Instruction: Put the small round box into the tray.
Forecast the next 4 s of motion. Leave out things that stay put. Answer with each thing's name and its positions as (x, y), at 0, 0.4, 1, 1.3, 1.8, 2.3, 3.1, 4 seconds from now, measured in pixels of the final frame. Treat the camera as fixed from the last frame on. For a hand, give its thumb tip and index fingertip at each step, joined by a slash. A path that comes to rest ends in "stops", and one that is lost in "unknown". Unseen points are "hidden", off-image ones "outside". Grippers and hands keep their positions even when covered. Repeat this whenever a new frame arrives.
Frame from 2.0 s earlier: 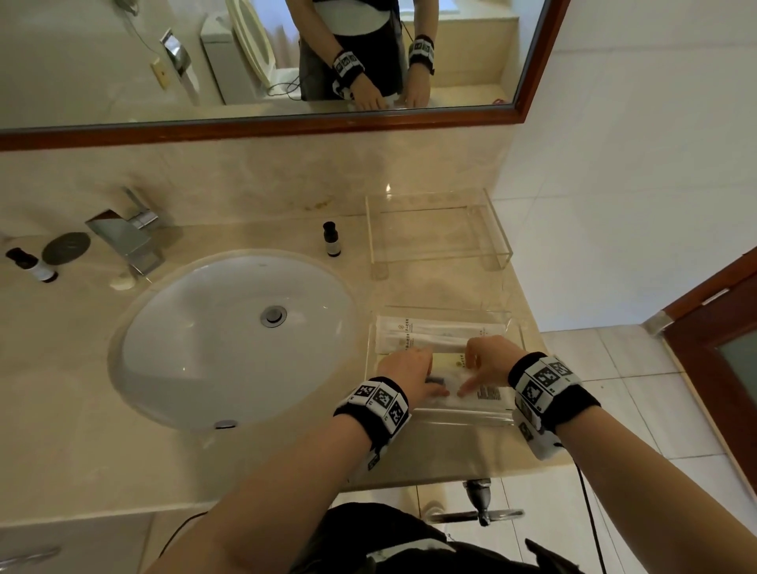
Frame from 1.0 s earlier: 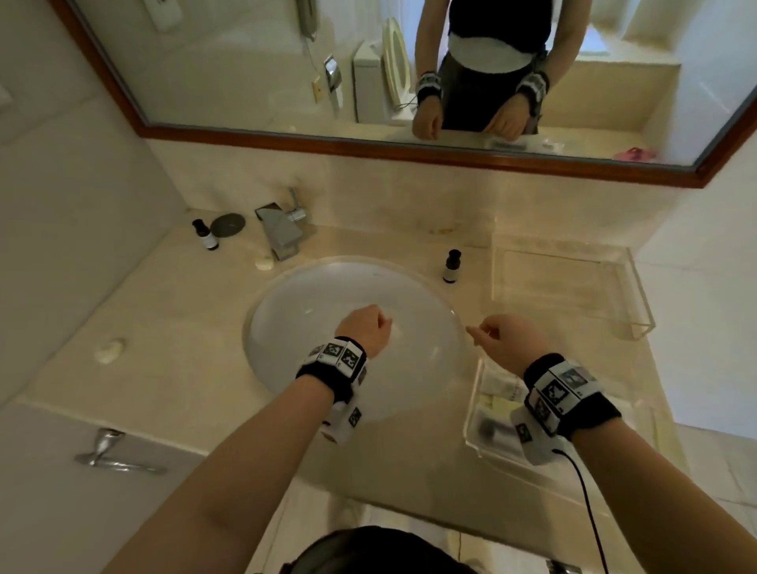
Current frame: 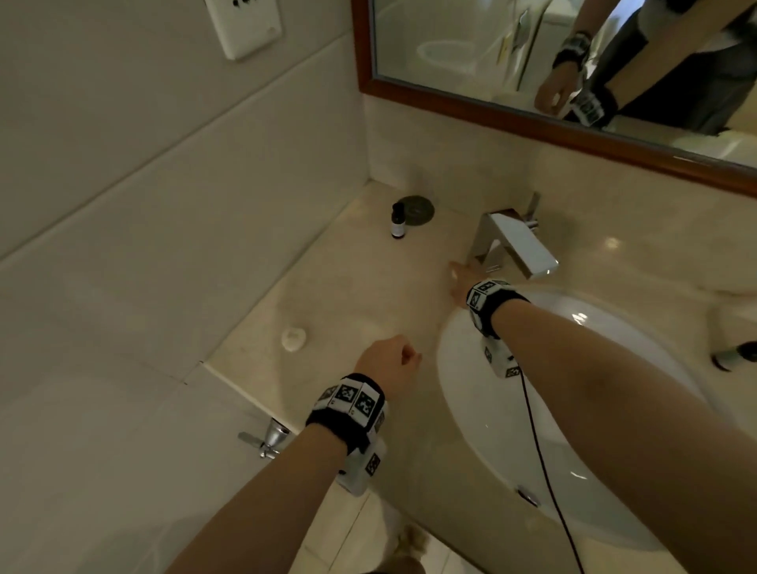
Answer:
small round cream box: (455, 273) (468, 293) (707, 426) outside outside outside hidden hidden
left hand: (418, 353)/(410, 359) (442, 343)/(434, 348) (660, 438)/(637, 438) outside outside outside (676, 498)/(655, 496) (305, 385)/(307, 392)
right hand: (453, 286)/(452, 265) (456, 294)/(457, 290) (674, 436)/(697, 410) outside outside outside (752, 442)/(734, 467) (296, 353)/(282, 329)

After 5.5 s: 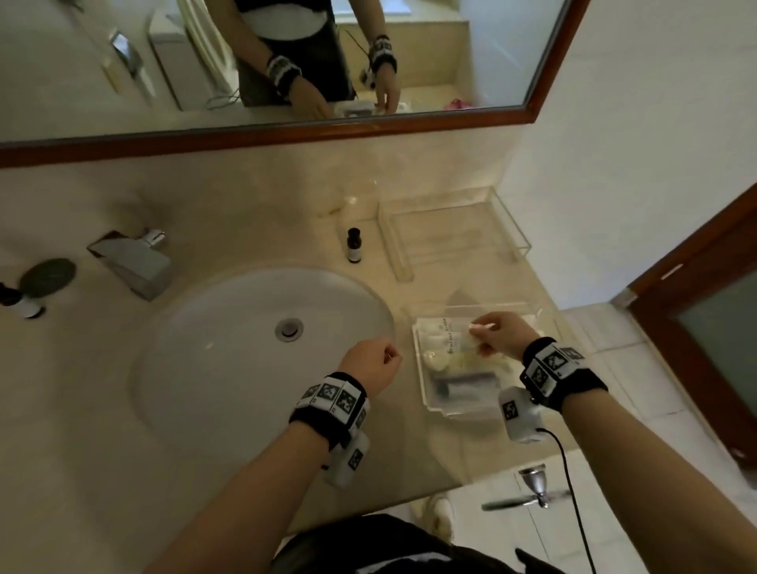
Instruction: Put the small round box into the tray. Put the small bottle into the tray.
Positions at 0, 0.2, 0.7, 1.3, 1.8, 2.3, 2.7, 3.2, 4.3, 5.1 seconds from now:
small round cream box: (477, 330) (460, 348) (461, 359) stops
small dark bottle with beige label: (354, 246) (354, 246) (354, 246) (354, 246) (351, 248) (443, 274) (515, 343) (494, 351) stops
small dark bottle with white label: (20, 303) (20, 303) (20, 303) (20, 303) (20, 303) (20, 303) (20, 303) (20, 303) (20, 303) (0, 289)
left hand: (398, 353)/(393, 355) (407, 351)/(402, 354) (398, 357)/(395, 359) (342, 345)/(340, 349) (313, 355)/(313, 361) (382, 339)/(379, 343) (446, 341)/(443, 341) (469, 359)/(465, 346) (399, 318)/(398, 320) (37, 303)/outside
right hand: (471, 328)/(473, 328) (456, 344)/(460, 344) (457, 353)/(466, 351) (368, 251)/(376, 239) (346, 246)/(351, 241) (438, 249)/(446, 255) (524, 326)/(521, 333) (506, 349)/(496, 343) (472, 281)/(467, 295) (189, 208)/(188, 231)

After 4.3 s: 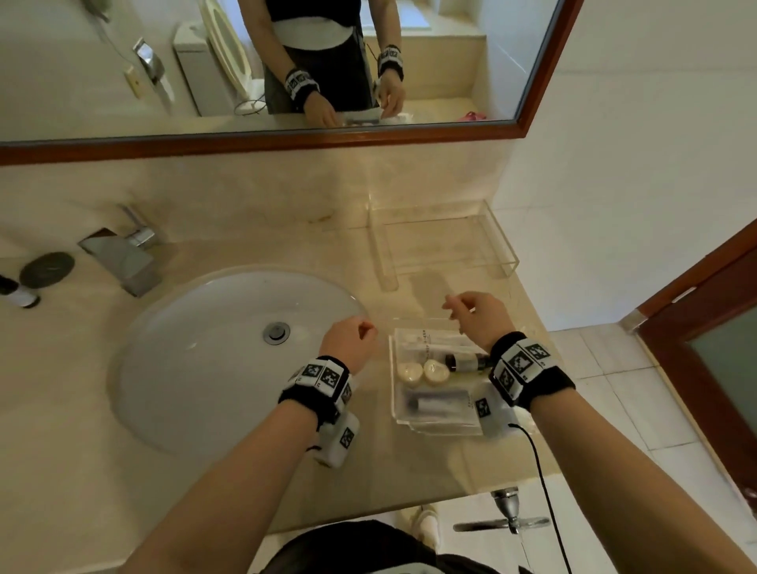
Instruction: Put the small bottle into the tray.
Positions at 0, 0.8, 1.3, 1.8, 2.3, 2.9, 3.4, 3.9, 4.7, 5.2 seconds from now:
small transparent package: (447, 405) (447, 405) (447, 405) (447, 405) (447, 405) (447, 405) (447, 405) (447, 405) (447, 405) (467, 402)
small dark bottle with white label: (18, 292) outside (24, 281) (148, 319) (400, 298) (514, 353) (485, 374) stops
left hand: (373, 327)/(373, 329) (27, 294)/outside (44, 286)/(25, 290) (156, 292)/(148, 314) (354, 309)/(350, 315) (468, 381)/(450, 346) (453, 362)/(459, 351) (482, 365)/(480, 344) (476, 359)/(462, 330) (451, 403)/(432, 360)
right hand: (446, 293)/(443, 307) (170, 209)/(169, 231) (164, 223)/(167, 243) (134, 324)/(147, 310) (389, 298)/(389, 293) (509, 336)/(509, 344) (487, 376)/(488, 367) (478, 374)/(483, 365) (487, 365)/(486, 337) (487, 411)/(497, 361)

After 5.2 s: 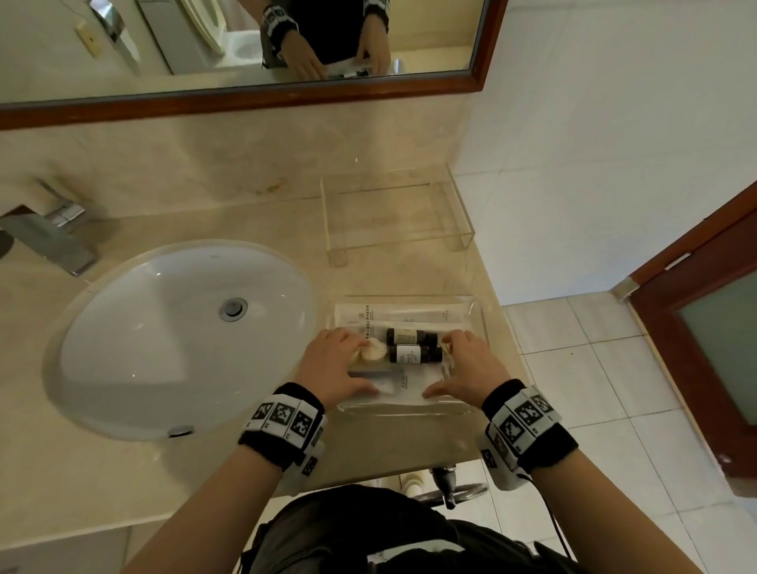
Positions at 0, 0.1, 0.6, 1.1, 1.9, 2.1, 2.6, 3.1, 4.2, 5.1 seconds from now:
left hand: (382, 385)/(370, 340) (383, 387)/(370, 346) (387, 370)/(372, 338) (385, 353)/(373, 319) (367, 325)/(361, 310) (367, 326)/(364, 302) (379, 384)/(368, 344) (379, 384)/(365, 349) (371, 352)/(384, 327) (370, 326)/(369, 318)
right hand: (421, 393)/(440, 340) (421, 392)/(442, 343) (422, 376)/(439, 335) (416, 370)/(431, 321) (442, 320)/(444, 309) (440, 325)/(439, 297) (438, 386)/(446, 345) (434, 380)/(443, 340) (403, 353)/(404, 321) (428, 335)/(435, 313)

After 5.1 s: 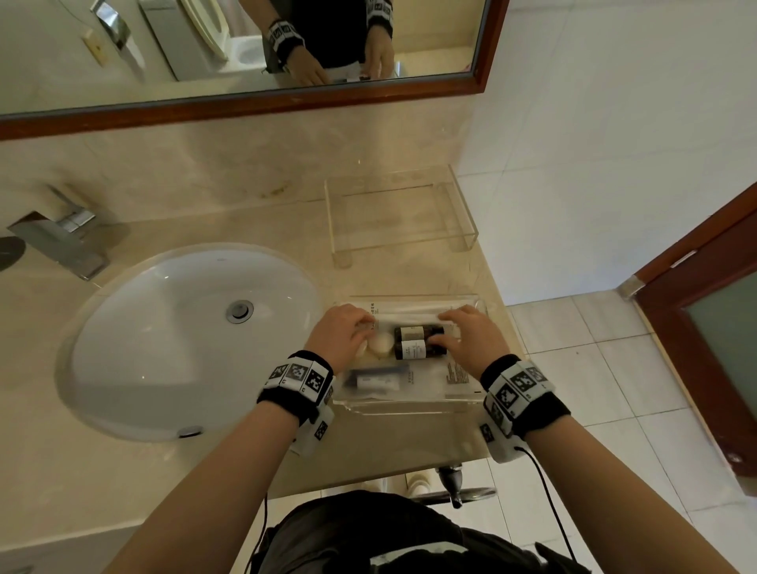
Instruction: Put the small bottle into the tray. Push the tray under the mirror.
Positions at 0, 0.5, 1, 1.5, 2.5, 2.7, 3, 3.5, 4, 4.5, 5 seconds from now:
small transparent package: (408, 379) (408, 379) (408, 379) (408, 379) (409, 375) (408, 376) (408, 381) (408, 381) (405, 378) (412, 299) (412, 299)
left hand: (376, 326)/(374, 319) (370, 307)/(372, 295) (377, 323)/(373, 303) (376, 318)/(385, 315) (386, 373)/(377, 314) (381, 371)/(377, 324) (378, 380)/(373, 364) (392, 393)/(378, 364) (396, 378)/(375, 359) (343, 342)/(321, 329) (336, 346)/(332, 356)
right hand: (433, 335)/(439, 313) (452, 314)/(444, 296) (448, 320)/(449, 306) (452, 318)/(440, 313) (439, 373)/(445, 335) (438, 387)/(444, 341) (441, 381)/(448, 345) (444, 374)/(448, 349) (418, 372)/(439, 365) (477, 326)/(499, 318) (490, 343)/(490, 352)

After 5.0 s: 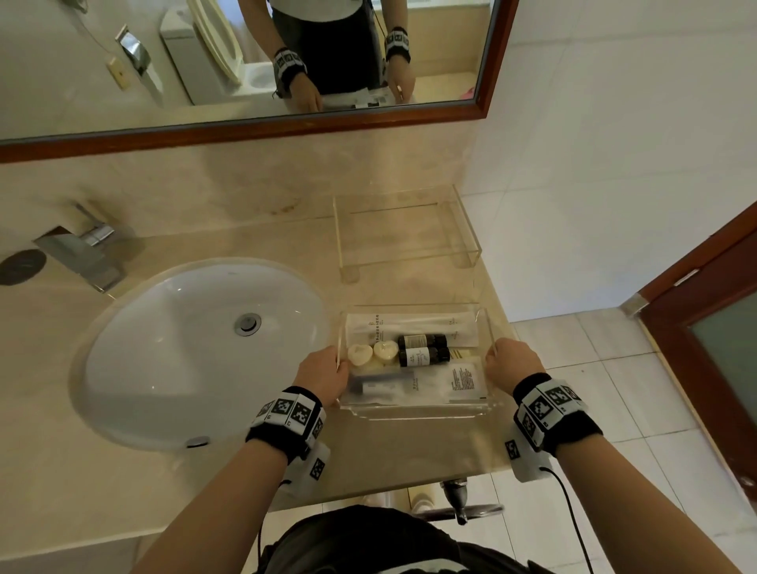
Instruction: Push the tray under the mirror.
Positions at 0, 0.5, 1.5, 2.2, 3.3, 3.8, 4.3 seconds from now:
clear acrylic tray: (414, 361) (413, 315) (416, 296) (416, 295) (409, 262) (409, 259) (405, 240)
left hand: (343, 359)/(339, 368) (347, 318)/(340, 327) (355, 300)/(347, 309) (386, 345)/(352, 302) (383, 305)/(353, 273) (382, 301)/(345, 272) (378, 282)/(346, 272)
right hand: (494, 357)/(494, 366) (486, 304)/(486, 308) (483, 282)/(481, 288) (454, 342)/(484, 287) (451, 303)/(477, 263) (451, 298)/(486, 247) (446, 276)/(478, 252)

